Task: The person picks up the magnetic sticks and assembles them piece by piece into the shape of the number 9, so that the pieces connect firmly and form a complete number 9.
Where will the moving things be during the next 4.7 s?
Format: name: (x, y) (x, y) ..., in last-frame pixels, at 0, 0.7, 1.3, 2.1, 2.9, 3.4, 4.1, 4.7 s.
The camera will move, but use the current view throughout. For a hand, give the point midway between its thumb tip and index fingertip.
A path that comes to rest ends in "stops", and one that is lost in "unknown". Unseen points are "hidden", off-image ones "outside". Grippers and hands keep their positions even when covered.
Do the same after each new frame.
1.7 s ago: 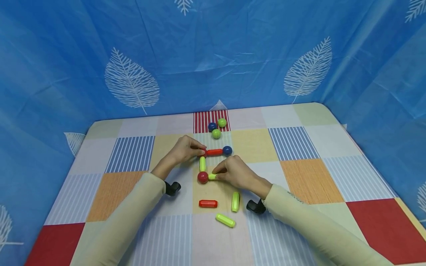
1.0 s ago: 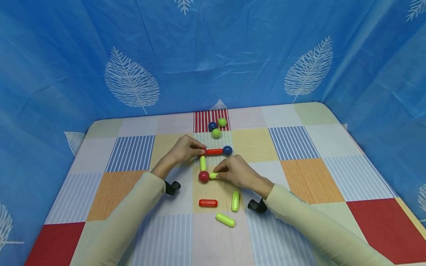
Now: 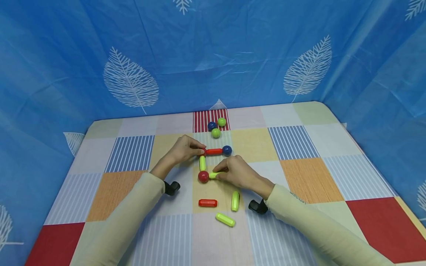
lime green magnetic stick: (235, 201) (235, 201) (235, 201) (235, 207) (239, 200) (240, 191) (242, 171) (238, 162)
right hand: (216, 176) (219, 176) (229, 191) (235, 208) (240, 201) (242, 193) (244, 172) (239, 166)

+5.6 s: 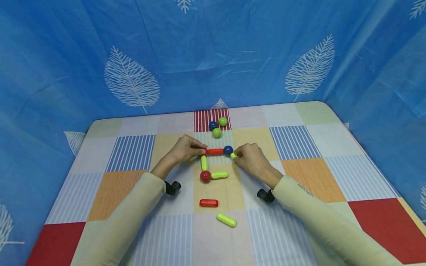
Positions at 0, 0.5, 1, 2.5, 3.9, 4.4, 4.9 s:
right hand: (236, 157) (234, 159) (232, 160) (231, 160) (227, 148) (227, 148) (231, 130)

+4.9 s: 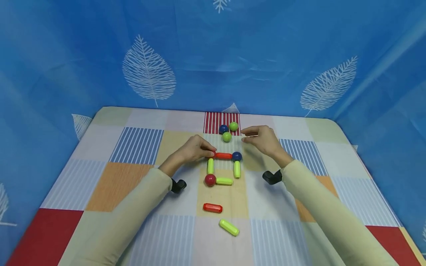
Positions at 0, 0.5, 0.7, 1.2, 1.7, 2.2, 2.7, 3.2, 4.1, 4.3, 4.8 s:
lime green magnetic ball: (234, 126) (234, 126) (233, 126) (234, 127) (241, 131) (250, 138) (257, 148) (261, 156) (260, 171) (258, 174) (250, 182)
right hand: (243, 136) (237, 120) (234, 121) (233, 125) (242, 130) (250, 137) (258, 145) (262, 155) (260, 170) (258, 174) (250, 182)

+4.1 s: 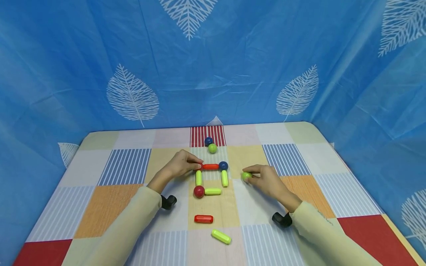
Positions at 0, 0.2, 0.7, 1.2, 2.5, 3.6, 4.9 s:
lime green magnetic ball: (246, 177) (245, 180) (238, 189) (231, 192) (226, 192) stops
left hand: (203, 165) (203, 165) (203, 165) (203, 165) (203, 163) (203, 192) (205, 192)
right hand: (246, 175) (245, 180) (237, 189) (231, 192) (224, 193) (225, 193) (225, 189)

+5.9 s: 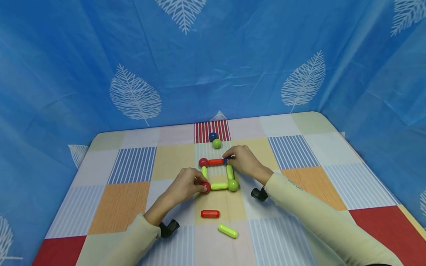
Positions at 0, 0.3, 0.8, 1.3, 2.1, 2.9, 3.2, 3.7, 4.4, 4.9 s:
left hand: (209, 187) (209, 187) (209, 186) (209, 185) (208, 160) stops
right hand: (226, 159) (227, 158) (227, 158) (227, 158) (227, 159) (227, 158) (227, 158) (226, 159) (207, 210) (204, 218)

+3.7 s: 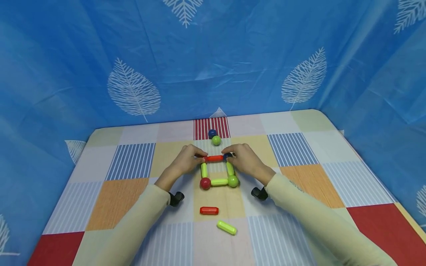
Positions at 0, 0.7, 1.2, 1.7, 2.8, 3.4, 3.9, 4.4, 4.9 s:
red magnetic stick: (209, 211) (209, 211) (208, 211) (217, 209) (243, 195) (242, 190) (239, 196) stops
right hand: (226, 156) (207, 207) (204, 215) (214, 212) (241, 196) (239, 191) (237, 193) stops

